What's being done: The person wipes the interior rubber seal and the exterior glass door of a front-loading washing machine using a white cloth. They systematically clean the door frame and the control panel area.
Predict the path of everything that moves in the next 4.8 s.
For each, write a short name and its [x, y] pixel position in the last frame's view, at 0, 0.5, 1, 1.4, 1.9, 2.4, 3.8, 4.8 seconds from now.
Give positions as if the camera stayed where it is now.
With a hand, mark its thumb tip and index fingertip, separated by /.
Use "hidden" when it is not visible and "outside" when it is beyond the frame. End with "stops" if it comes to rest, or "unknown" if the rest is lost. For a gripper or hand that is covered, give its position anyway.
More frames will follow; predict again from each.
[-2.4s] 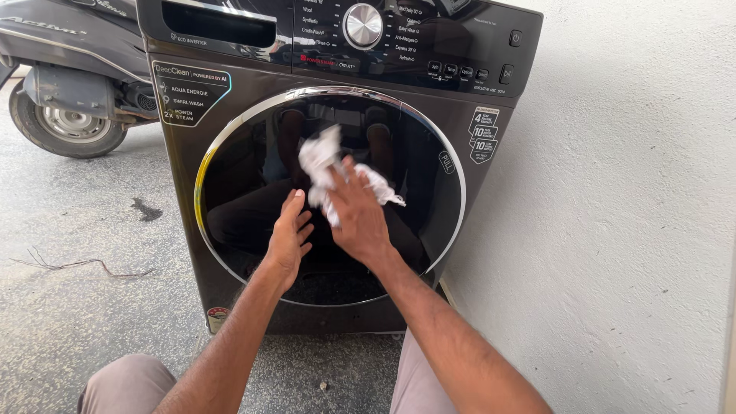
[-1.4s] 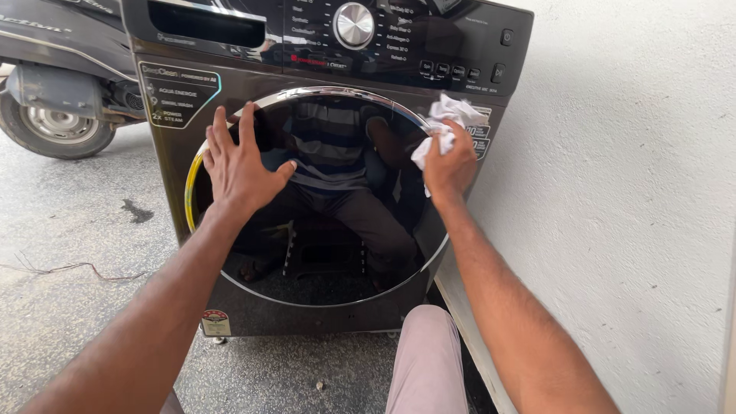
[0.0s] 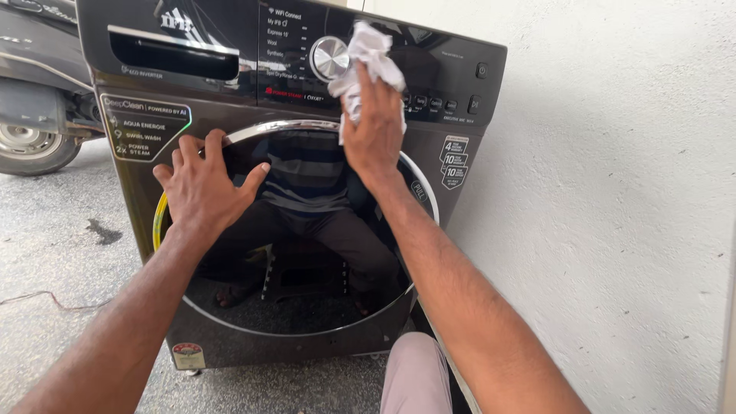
white cloth: [368, 69] [402, 52] [354, 25] [488, 41] [377, 14] [466, 30] [371, 32] [375, 43]
left hand: [262, 172]/[216, 136] [268, 111]/[224, 91] [314, 39]/outside [314, 23]/outside [304, 16]/outside [302, 14]/outside [335, 21]/[296, 13] [342, 58]/[341, 31]
right hand: [344, 102]/[363, 58] [379, 75]/[400, 41] [338, 55]/[347, 19] [464, 48]/[482, 34] [371, 29]/[378, 7] [454, 29]/[465, 28] [359, 49]/outside [417, 23]/[424, 31]

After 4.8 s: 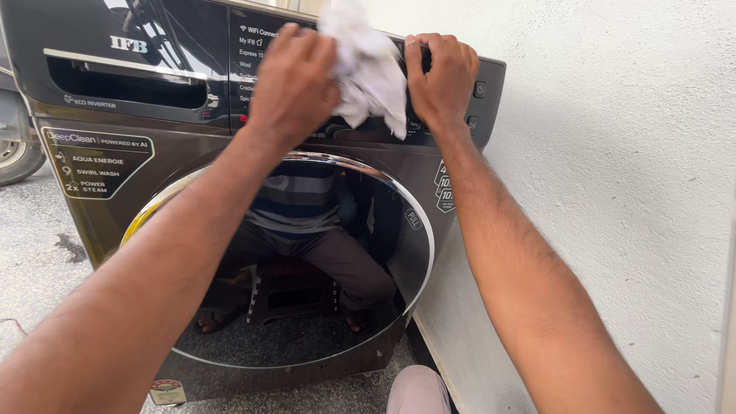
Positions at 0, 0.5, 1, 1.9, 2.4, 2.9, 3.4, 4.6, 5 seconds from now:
white cloth: [363, 67] [298, 38] [221, 57] outside [229, 21] [298, 1] [107, 8] [342, 85] [334, 82]
left hand: [327, 82]/[325, 54] [303, 85]/[265, 34] [229, 95]/[209, 56] [85, 32]/outside [226, 50]/[192, 20] [295, 29]/outside [158, 50]/outside [344, 110]/[328, 75] [329, 109]/[315, 70]

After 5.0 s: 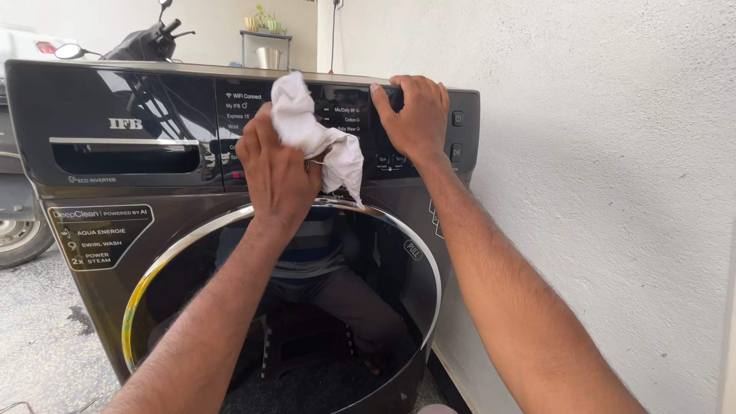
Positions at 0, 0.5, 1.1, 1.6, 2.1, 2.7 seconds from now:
white cloth: [316, 132] [308, 141] [308, 141] [324, 128] [324, 142] [323, 147]
left hand: [315, 157]/[297, 124] [300, 165]/[300, 132] [305, 161]/[293, 144] [326, 141]/[304, 118] [309, 158]/[315, 118] [308, 165]/[312, 134]

